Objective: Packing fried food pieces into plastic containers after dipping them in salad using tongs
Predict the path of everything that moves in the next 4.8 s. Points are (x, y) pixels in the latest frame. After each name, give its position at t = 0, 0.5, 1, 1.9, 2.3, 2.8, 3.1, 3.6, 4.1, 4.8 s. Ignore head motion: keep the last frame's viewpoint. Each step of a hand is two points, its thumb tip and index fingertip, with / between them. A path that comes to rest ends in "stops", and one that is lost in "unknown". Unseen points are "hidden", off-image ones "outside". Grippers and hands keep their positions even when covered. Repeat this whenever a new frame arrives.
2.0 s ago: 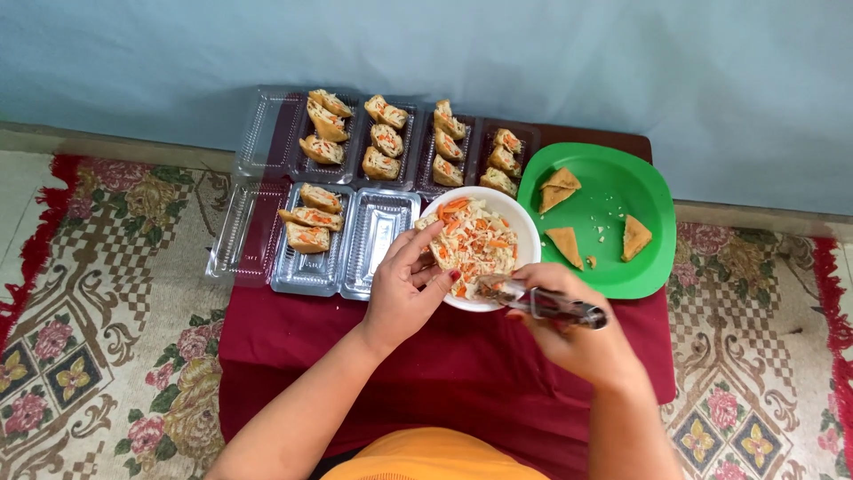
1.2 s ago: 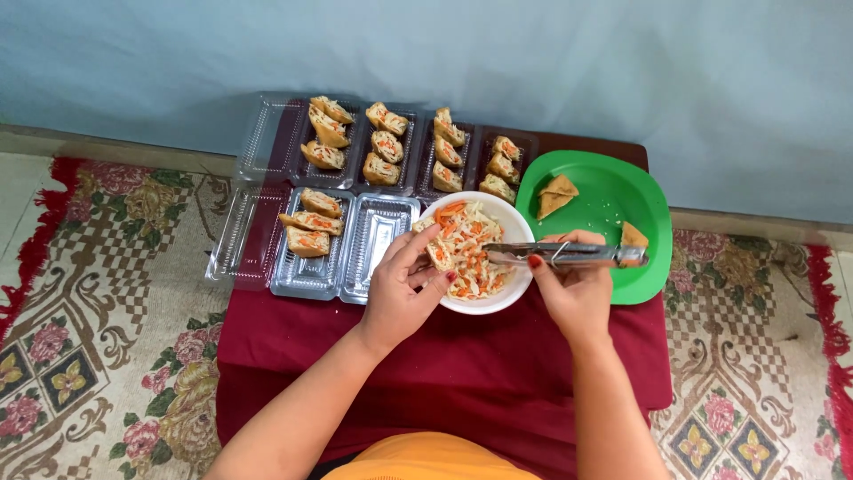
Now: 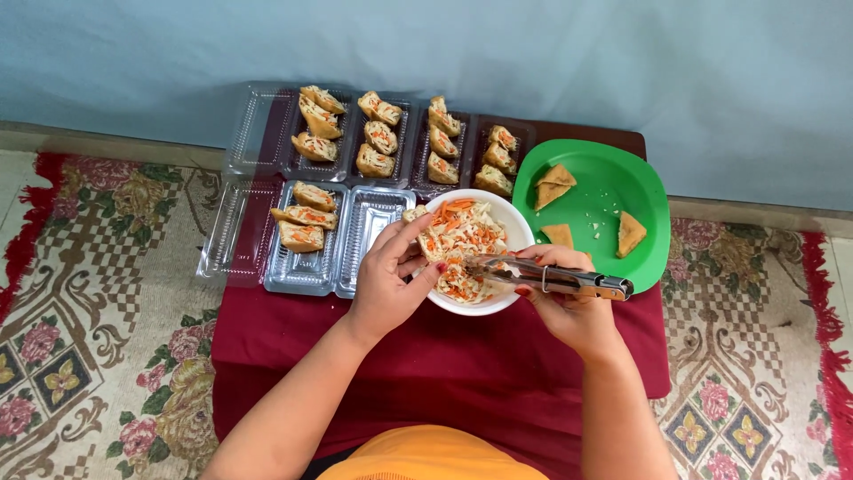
metal tongs: (548, 276) (600, 288) (557, 308) (593, 278) (593, 305) (569, 321) (579, 330) (568, 321) (569, 312) (577, 288)
fried tofu pocket: (432, 245) (441, 248) (457, 252) (458, 254) (457, 258) (463, 259) (461, 258) (463, 259) (466, 260) (452, 255)
left hand: (442, 265)/(427, 216) (454, 270)/(437, 217) (476, 272)/(455, 218) (468, 278)/(459, 226) (471, 282)/(459, 229) (469, 286)/(464, 232) (468, 285)/(463, 230) (469, 285)/(467, 232) (468, 290)/(469, 237) (461, 272)/(447, 240)
right hand: (511, 284)/(542, 264) (560, 293)/(605, 282) (510, 297)/(566, 289) (562, 288)/(616, 267) (549, 314)/(609, 289) (523, 323)/(573, 305) (534, 329)/(587, 310) (523, 321)/(570, 306) (523, 317)/(563, 305) (542, 304)/(567, 279)

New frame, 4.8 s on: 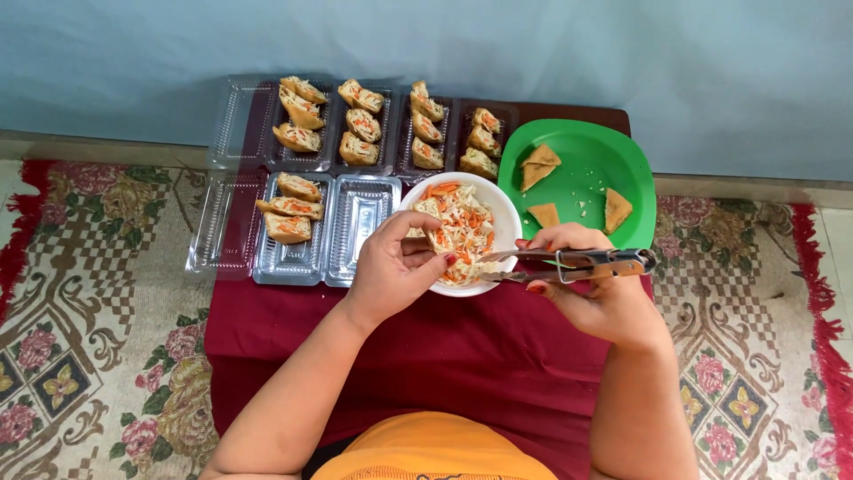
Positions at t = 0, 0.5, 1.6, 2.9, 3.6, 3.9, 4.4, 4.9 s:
metal tongs: (565, 265) (558, 249) (604, 237) (530, 244) (538, 251) (530, 255) (574, 244) (523, 271)
left hand: (450, 257)/(435, 226) (450, 260)/(438, 220) (464, 257)/(447, 209) (439, 245)/(451, 224) (436, 243)/(445, 220) (431, 243)/(441, 218) stops
right hand: (531, 284)/(554, 257) (520, 259)/(548, 236) (570, 236)/(624, 223) (496, 259)/(509, 230) (502, 278)/(510, 248) (498, 269)/(508, 247) (527, 256)/(555, 227) (489, 282)/(505, 256)

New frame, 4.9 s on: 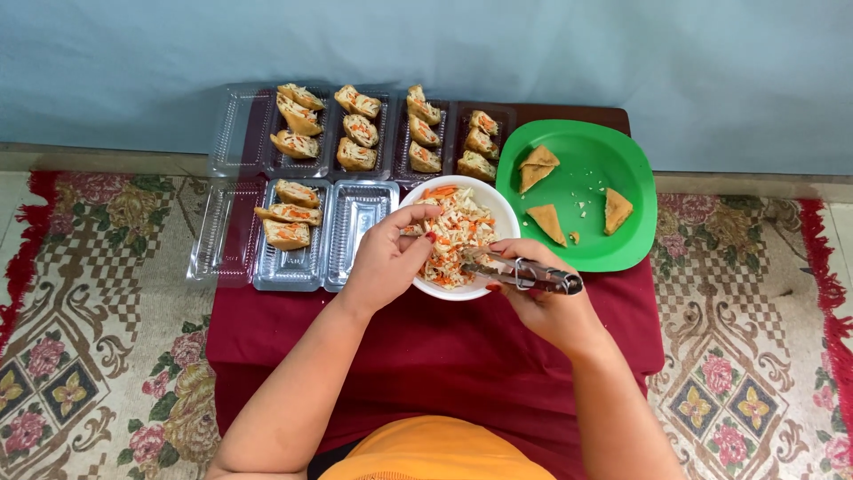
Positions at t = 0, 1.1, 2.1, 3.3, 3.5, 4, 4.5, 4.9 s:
metal tongs: (521, 272) (593, 247) (594, 270) (573, 258) (576, 254) (531, 268) (599, 252) (575, 241)
fried tofu pocket: (429, 229) (441, 228) (442, 230) (434, 230) (434, 229) (433, 222) (443, 223) (451, 227)
left hand: (427, 243)/(439, 216) (438, 253)/(446, 214) (438, 235)/(452, 226) (425, 240)/(436, 208) (428, 240)/(438, 202) (427, 242)/(432, 194) (439, 251)/(443, 203) (444, 253)/(449, 205)
right hand: (488, 283)/(503, 257) (548, 248)/(600, 233) (547, 273)/(597, 251) (529, 265)/(564, 246) (536, 263)/(567, 240) (493, 273)/(512, 253) (546, 256)/(596, 237) (526, 243)/(577, 225)

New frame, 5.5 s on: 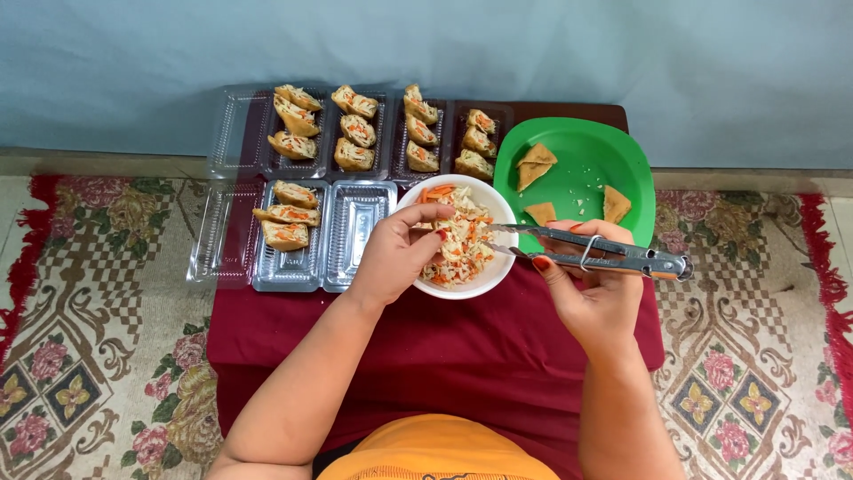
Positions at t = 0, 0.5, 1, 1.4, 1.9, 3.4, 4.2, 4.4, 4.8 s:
metal tongs: (586, 252) (576, 258) (524, 265) (554, 268) (573, 260) (551, 240) (593, 260) (568, 259) (604, 253)
left hand: (440, 237)/(450, 211) (421, 235)/(441, 206) (422, 231)/(430, 188) (423, 238)/(429, 190) (430, 230)/(447, 200) (426, 233)/(433, 201) (417, 216)/(432, 199) (425, 216)/(445, 202) (437, 237)/(444, 205)
right hand: (540, 257)/(582, 234) (530, 263)/(568, 239) (492, 268)/(512, 248) (510, 268)/(538, 253) (525, 265)/(574, 238) (510, 246)/(549, 225) (552, 258)/(596, 242) (534, 263)/(576, 244) (569, 254)/(612, 236)

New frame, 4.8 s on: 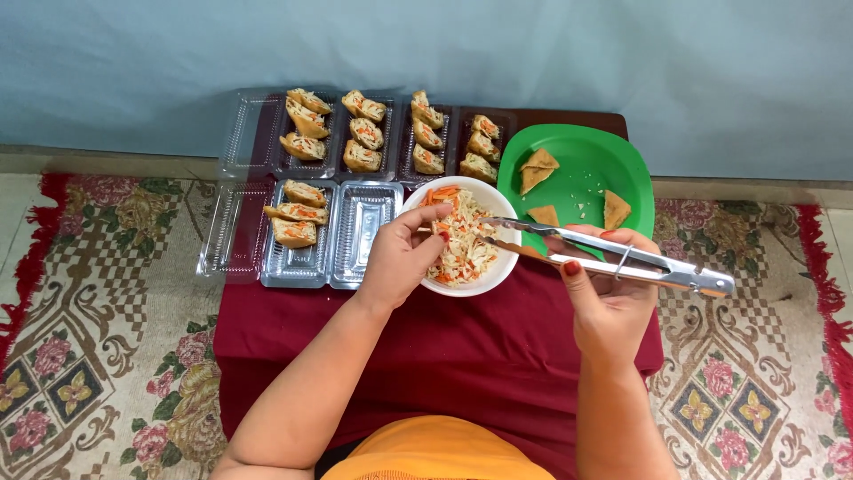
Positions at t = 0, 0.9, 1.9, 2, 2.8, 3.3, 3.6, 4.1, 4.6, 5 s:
metal tongs: (606, 257) (543, 227) (592, 245) (580, 248) (575, 258) (585, 255) (529, 237) (518, 256) (519, 263) (519, 263)
left hand: (442, 241)/(449, 210) (439, 238)/(436, 205) (421, 200)/(445, 197) (424, 201)/(448, 199) (420, 242)/(439, 200) (433, 235)/(441, 204) (430, 229)/(436, 203) (423, 231)/(434, 198) (439, 245)/(440, 199) (443, 258)/(447, 202)
right hand: (572, 258)/(614, 241) (510, 230)/(543, 213) (565, 242)/(601, 232) (547, 245)/(585, 233) (536, 261)/(576, 239) (546, 254)/(588, 236) (498, 237)/(532, 225) (542, 345)/(564, 235) (507, 273)/(516, 231) (471, 252)/(461, 239)

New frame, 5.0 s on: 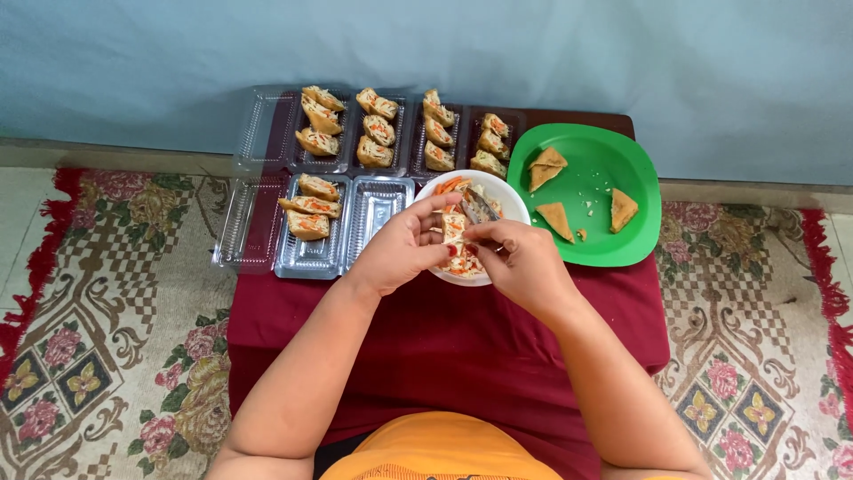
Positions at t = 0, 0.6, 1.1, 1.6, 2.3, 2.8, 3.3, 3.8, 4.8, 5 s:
metal tongs: (488, 217) (488, 217) (488, 217) (488, 217) (488, 217) (488, 217) (488, 217) (488, 217) (525, 163) (534, 158)
fried tofu pocket: (453, 229) (456, 239) (458, 232) (463, 223) (458, 212) (460, 217) (463, 218) (445, 207) (431, 168) (425, 165)
left hand: (450, 254)/(455, 201) (456, 259)/(466, 217) (450, 247)/(461, 199) (456, 222)/(466, 183) (461, 224)/(461, 198) (454, 215)/(461, 198) (453, 210)/(460, 200) (450, 214)/(448, 195) (439, 193)/(430, 154) (439, 190)/(425, 154)
right hand: (478, 249)/(468, 235) (480, 245)/(471, 240) (482, 235)/(475, 207) (470, 218)/(468, 197) (477, 198)/(474, 192) (470, 218)/(470, 201) (483, 210)/(482, 199) (526, 303)/(546, 225) (498, 199)/(502, 164) (504, 201)/(515, 162)

